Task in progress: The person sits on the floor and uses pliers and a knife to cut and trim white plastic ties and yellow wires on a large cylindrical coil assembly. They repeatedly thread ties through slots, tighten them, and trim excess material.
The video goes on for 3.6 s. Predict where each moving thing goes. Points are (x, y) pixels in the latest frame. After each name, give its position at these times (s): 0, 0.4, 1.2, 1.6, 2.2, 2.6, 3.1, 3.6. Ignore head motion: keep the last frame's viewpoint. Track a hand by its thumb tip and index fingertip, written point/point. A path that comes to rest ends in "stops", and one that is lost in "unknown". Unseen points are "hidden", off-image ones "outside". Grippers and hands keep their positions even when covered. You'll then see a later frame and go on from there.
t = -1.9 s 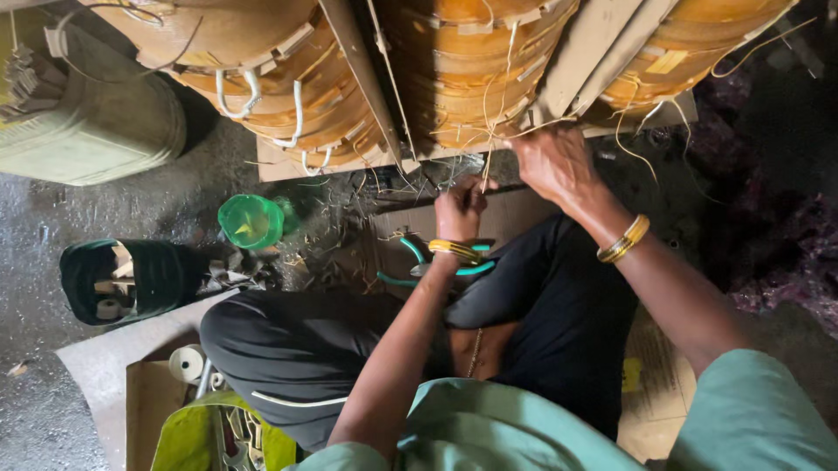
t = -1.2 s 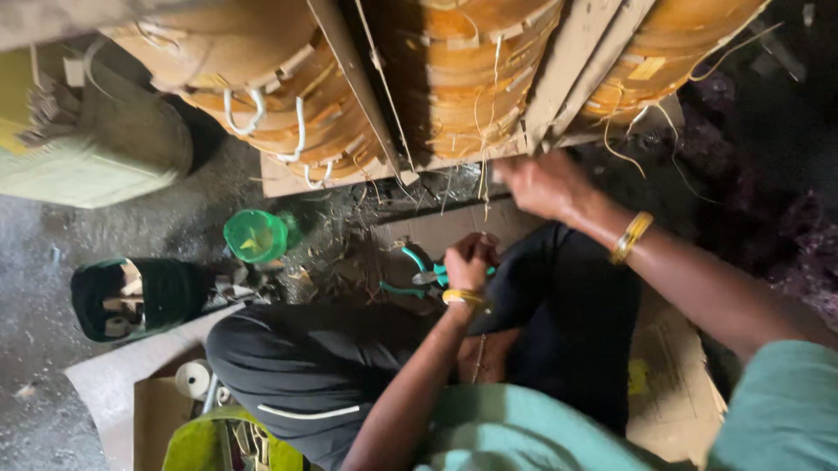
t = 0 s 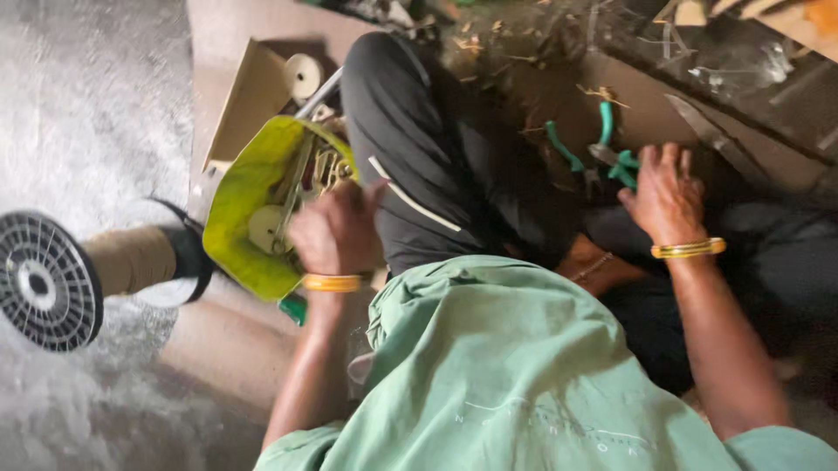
teal-handled cutting pliers: (615, 158) (608, 163) (603, 207) (599, 222) (603, 158) stops
short white sleeve: (412, 201) (418, 171) (575, 182) (568, 194) outside hidden hidden hidden
left hand: (386, 186)/(356, 210) (417, 183)/(411, 182) (569, 188)/(603, 165) (553, 208)/(586, 187) outside unknown
right hand: (624, 191)/(644, 158) (593, 184)/(591, 187) (578, 219)/(578, 182) (562, 234)/(561, 200) (595, 170)/(610, 151) (598, 165)/(614, 151) (595, 161)/(612, 149) (591, 161)/(609, 147)

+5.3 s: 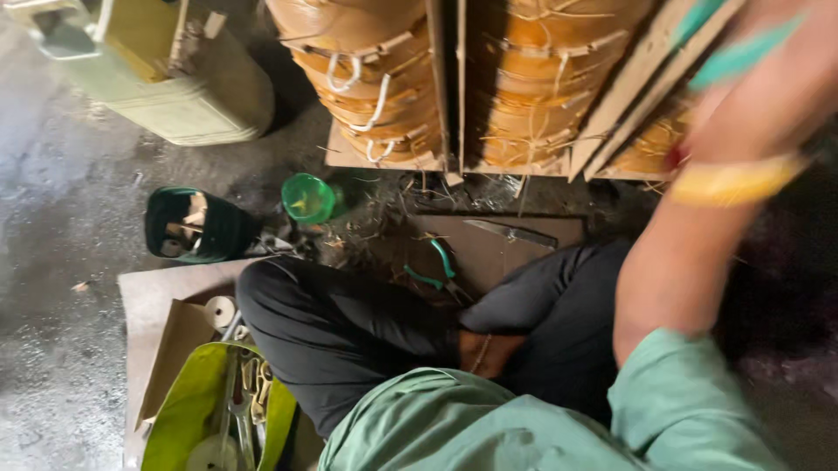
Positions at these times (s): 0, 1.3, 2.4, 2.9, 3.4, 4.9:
teal-handled cutting pliers: hidden (458, 288) (480, 281) (458, 297) (447, 318) (477, 262)
long white sleeve tubing: hidden (412, 334) (402, 331) (390, 323) (379, 332) (411, 346)
left hand: (294, 292)/(289, 263) (435, 291)/(455, 261) (442, 275)/(463, 241) (435, 245)/(447, 208) (427, 244)/(436, 207) (500, 159)/(504, 161)

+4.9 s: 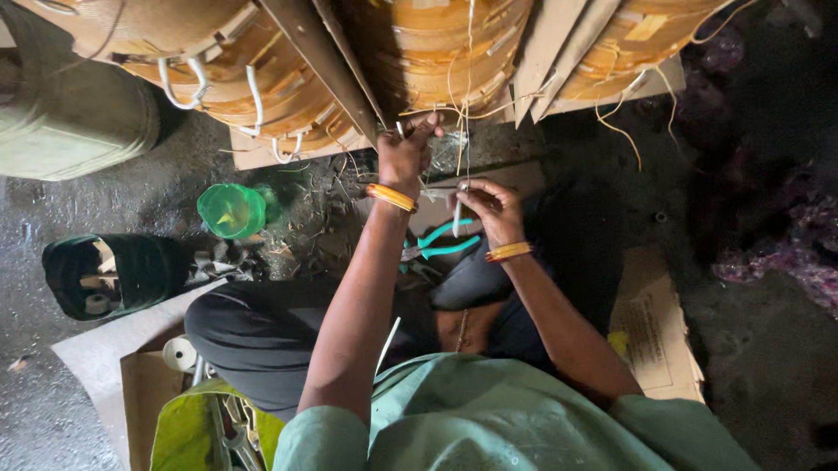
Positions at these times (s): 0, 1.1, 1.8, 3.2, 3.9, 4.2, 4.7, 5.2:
short white sleeve piece: (458, 213) (449, 230) (439, 223) (436, 125) stops
short white sleeve piece: (399, 130) (402, 131) (400, 133) (405, 144) (400, 129) (409, 155) (439, 188) (484, 216)
thin yellow lead wire: (461, 154) (434, 162) (431, 166) (441, 149) (442, 153) (441, 150) (437, 162) (437, 162)
left hand: (433, 118)/(438, 117) (437, 120)/(439, 121) (433, 123)/(436, 125) (435, 139)/(436, 141) (433, 118)/(442, 126) (438, 134)/(447, 143) (418, 165)/(441, 152) (463, 128)/(476, 136)
right hand: (458, 193)/(456, 180) (445, 235)/(443, 221) (438, 226)/(431, 197) (442, 158)/(435, 156) (440, 170)/(435, 183) (442, 171)/(437, 183) (442, 198)/(443, 191) (487, 197)/(486, 181)

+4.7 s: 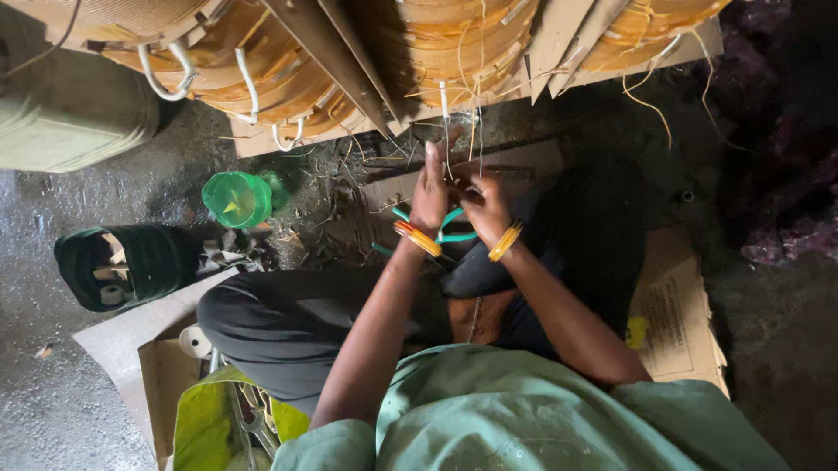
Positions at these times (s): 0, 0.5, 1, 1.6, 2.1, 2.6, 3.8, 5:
short white sleeve piece: (449, 171) (495, 199) (489, 210) (475, 216) (486, 170) (484, 150) (490, 131) (480, 113)
left hand: (427, 148)/(451, 132) (474, 106)/(488, 114) (474, 95)/(487, 101) (474, 94)/(487, 102) (471, 99)/(485, 103) (472, 103)/(481, 107) (473, 91)/(482, 88) (470, 93)/(484, 104)
right hand: (452, 182)/(454, 174) (500, 181)/(499, 163) (491, 194)/(485, 172) (477, 200)/(472, 177) (488, 149)/(485, 140) (482, 122)/(475, 118) (491, 137)/(484, 135) (483, 135)/(476, 136)

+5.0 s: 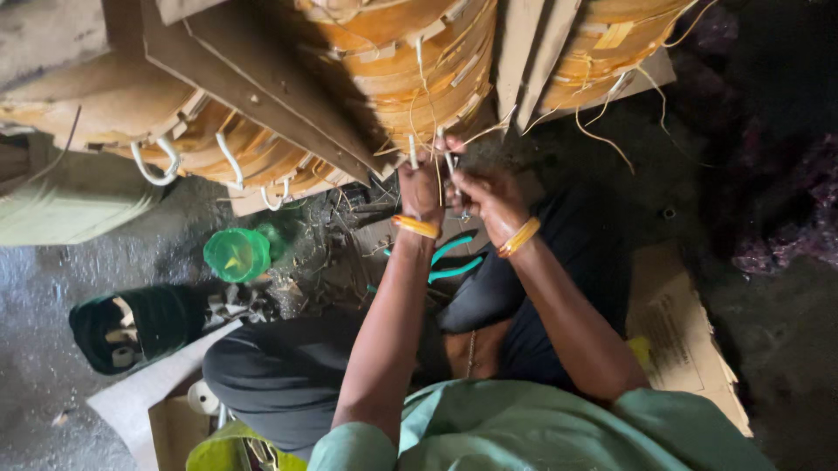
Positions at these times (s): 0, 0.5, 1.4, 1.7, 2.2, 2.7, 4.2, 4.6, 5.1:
short white sleeve piece: (449, 160) (452, 138) (456, 133) stops
thin yellow lead wire: (418, 187) (416, 189) (412, 192) (423, 174) (437, 164) (412, 180) (418, 170) (429, 166) (430, 164)
left hand: (441, 140)/(457, 148) (453, 152)/(472, 163) (407, 155)/(420, 150) (427, 166)/(414, 164) (428, 145)/(409, 141) (394, 158)/(384, 149) (398, 163)/(402, 155) (409, 157)/(417, 146) (419, 157)/(428, 143)
right hand: (459, 176)/(453, 177) (459, 186)/(461, 192) (442, 171)/(435, 172) (438, 175)/(434, 179) (431, 177)/(434, 180) (428, 161)/(423, 162) (429, 152)/(421, 156) (441, 168)/(441, 158) (434, 162)/(431, 158)

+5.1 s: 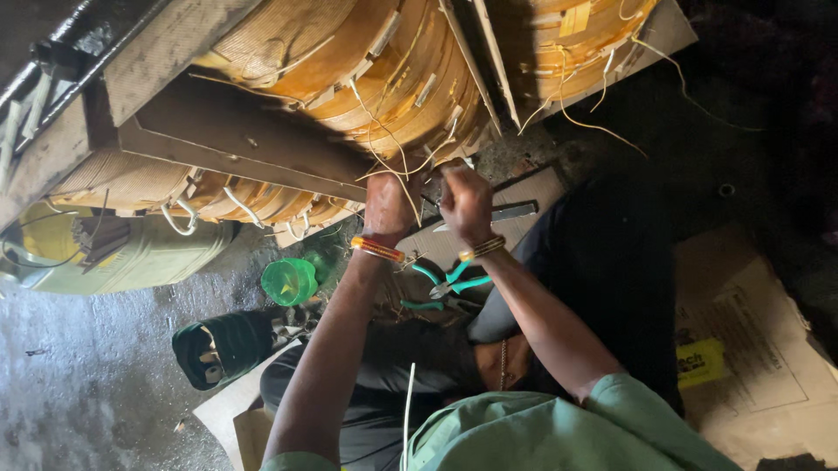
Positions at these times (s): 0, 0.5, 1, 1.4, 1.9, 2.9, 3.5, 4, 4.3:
teal-handled cutting pliers: (453, 281) (453, 281) (453, 281) (453, 281) (453, 281) (453, 281) (453, 281) (448, 284) (447, 229)
left hand: (420, 174)/(426, 160) (418, 175)/(424, 159) (419, 173)/(423, 158) (418, 175)/(423, 160) (423, 175)/(424, 159) (419, 178)/(424, 162) (417, 184)/(414, 176) (433, 175)/(421, 166) (435, 171)/(428, 172)
right hand: (440, 176)/(436, 173) (447, 178)/(445, 169) (449, 176)/(453, 173) (433, 180)/(433, 178) (431, 172)/(436, 182) (434, 179)/(448, 180) (443, 175)/(452, 177) (466, 277)/(458, 250) (437, 245)/(440, 238)

